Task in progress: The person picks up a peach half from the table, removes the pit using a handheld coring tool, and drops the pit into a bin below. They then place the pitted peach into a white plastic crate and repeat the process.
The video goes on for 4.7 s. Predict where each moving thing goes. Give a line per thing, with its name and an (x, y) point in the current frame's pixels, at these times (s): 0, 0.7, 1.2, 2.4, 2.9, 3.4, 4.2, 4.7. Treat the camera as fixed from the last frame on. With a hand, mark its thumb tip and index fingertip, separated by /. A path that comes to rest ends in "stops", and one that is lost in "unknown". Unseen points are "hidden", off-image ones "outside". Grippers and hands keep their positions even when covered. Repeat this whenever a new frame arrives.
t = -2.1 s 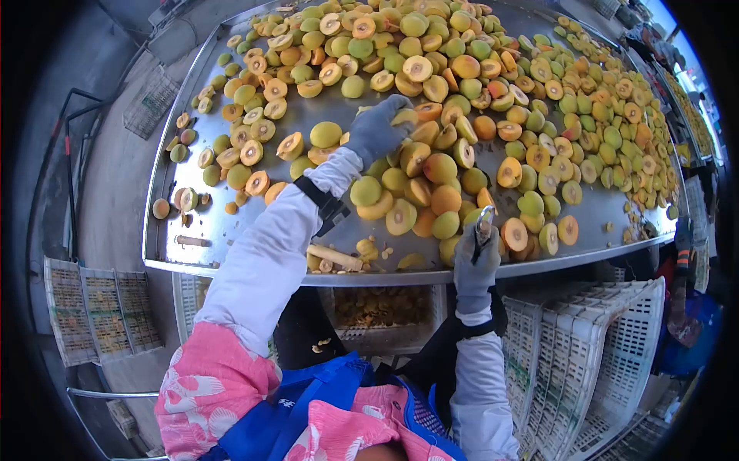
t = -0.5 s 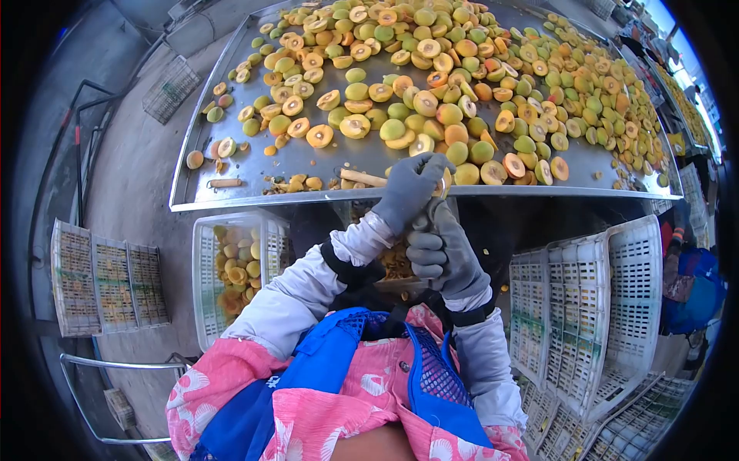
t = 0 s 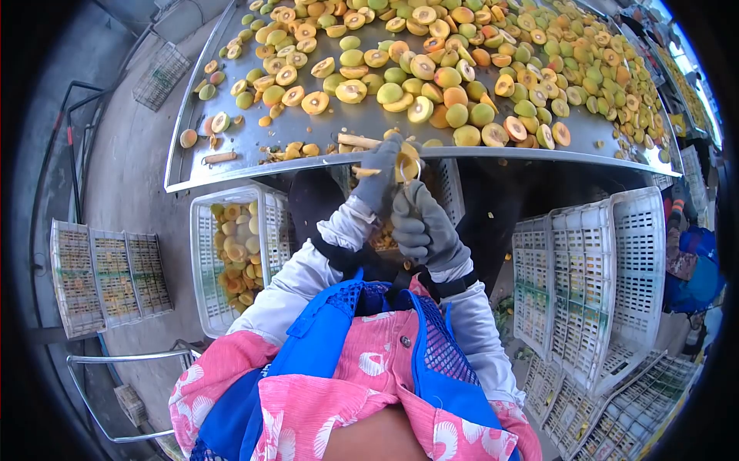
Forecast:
metal loop coring tool: (404, 173) (466, 104) (478, 111) (424, 141) (418, 158) (413, 172) (418, 176) (428, 176)
orange-red peach half: (434, 45) (434, 45) (433, 43) (428, 121) (434, 134) (351, 160) hidden hidden
left hand: (392, 137)/(411, 145) (320, 114)/(319, 101) (435, 47)/(426, 37) (408, 87)/(438, 97) (433, 112)/(439, 122) (346, 138)/(356, 143) (437, 46)/(434, 40) (450, 54)/(442, 38)
right hand: (422, 182)/(406, 209) (452, 115)/(449, 123) (465, 114)/(463, 117) (409, 157)/(415, 146) (420, 161)/(405, 188) (420, 178)/(402, 205) (415, 185)/(409, 199) (419, 185)/(415, 195)

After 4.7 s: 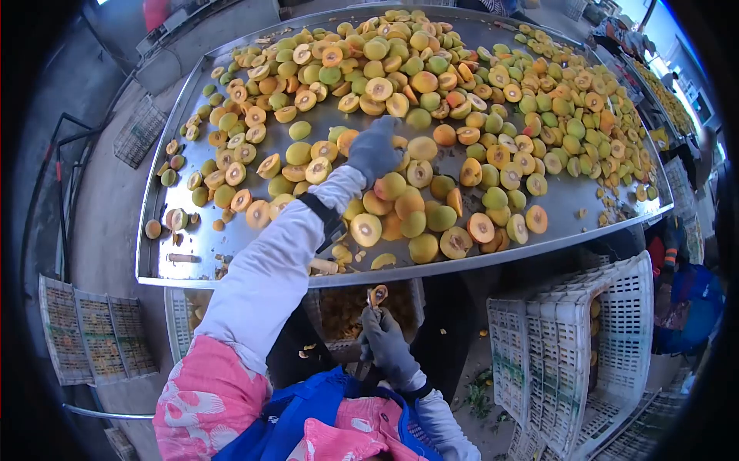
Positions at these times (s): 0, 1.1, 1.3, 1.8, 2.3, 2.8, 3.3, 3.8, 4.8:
metal loop coring tool: (376, 302) (344, 345) (347, 347) (340, 358) (340, 352) (341, 328) (332, 317) (339, 335) (347, 362)
yellow-orange peach half: (396, 144) (337, 337) (340, 345) (343, 332) (307, 325) hidden hidden hidden hidden
large yellow peach half: (220, 325) (220, 325) (220, 325) (220, 325) (220, 325) (220, 325) (212, 286) (268, 406) (301, 419)
left hand: (402, 149)/(394, 127) (306, 311)/(339, 306) (317, 318)/(351, 313) (340, 317)/(358, 318) (302, 314)/(298, 292) (251, 243)/(239, 220) (279, 229)/(271, 214) (316, 325)/(322, 288) (335, 313)/(349, 305)
right hand: (366, 315)/(363, 323) (331, 358)/(341, 355) (328, 357)/(333, 351) (331, 364)/(320, 385) (346, 356)/(333, 376) (336, 335)/(334, 352) (326, 328)/(327, 341) (328, 350)/(334, 344) (334, 365)/(329, 373)

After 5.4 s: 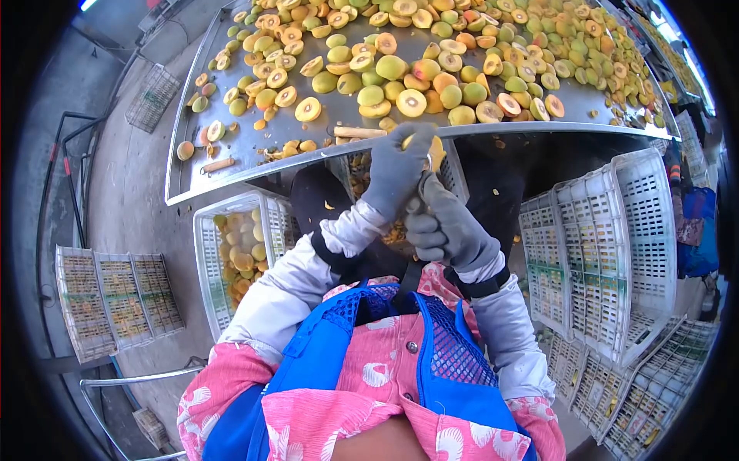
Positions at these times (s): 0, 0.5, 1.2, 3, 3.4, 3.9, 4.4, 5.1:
metal loop coring tool: (428, 168) (411, 162) (418, 170) (407, 169) (387, 179) (373, 145) (396, 152) (404, 159)
red-blushed peach half: (337, 68) (337, 68) (342, 64) (357, 167) hidden hidden hidden hidden
orange peach half: (307, 109) (307, 109) (307, 109) (307, 109) (307, 109) (339, 118) (387, 139) (413, 151)
left hand: (428, 130)/(429, 135) (257, 188)/(252, 188) (344, 61)/(334, 58) (340, 154)/(346, 149) (292, 128)/(280, 119) (335, 111)/(340, 110) (362, 111)/(396, 116) (397, 113)/(428, 131)
right hand: (428, 170)/(417, 208) (418, 161)/(408, 192) (422, 168)/(412, 190) (427, 172)/(404, 203) (396, 178)/(381, 207) (375, 158)/(370, 178) (388, 166)/(385, 172) (412, 163)/(388, 200)

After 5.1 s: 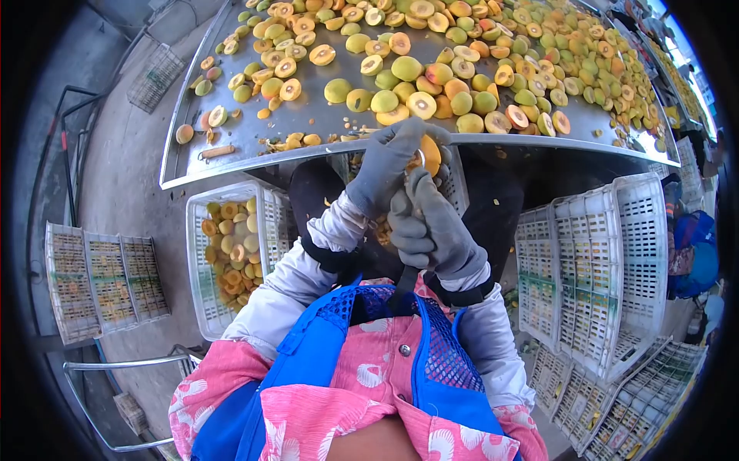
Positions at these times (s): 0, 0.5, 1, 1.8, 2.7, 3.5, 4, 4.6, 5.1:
metal loop coring tool: (418, 164) (422, 177) (410, 172) (427, 153) (411, 151) (418, 138) (446, 144) (443, 156) (400, 189)
wooden-handled tool: (375, 128) (375, 128) (375, 128) (403, 126) (410, 128) stops
orange peach half: (426, 156) (409, 167) hidden hidden hidden hidden hidden hidden hidden
yellow-green peach half: (337, 91) (337, 91) (337, 91) (363, 124) (357, 102) (423, 123) (450, 132) (454, 144) hidden
left hand: (414, 116)/(443, 137) (399, 137)/(412, 149) (325, 119)/(321, 95) (370, 134)/(362, 117) (367, 112)/(355, 92) (404, 92)/(427, 103) (431, 105)/(443, 113) (445, 108)/(464, 129) (316, 137)/(312, 129)
right hand: (426, 169)/(398, 204) (420, 188)/(409, 211) (404, 181)/(406, 191) (422, 160)/(410, 177) (406, 161)/(400, 175) (410, 156)/(409, 157) (436, 166)/(433, 170) (456, 163)/(434, 205) (398, 201)/(400, 214)

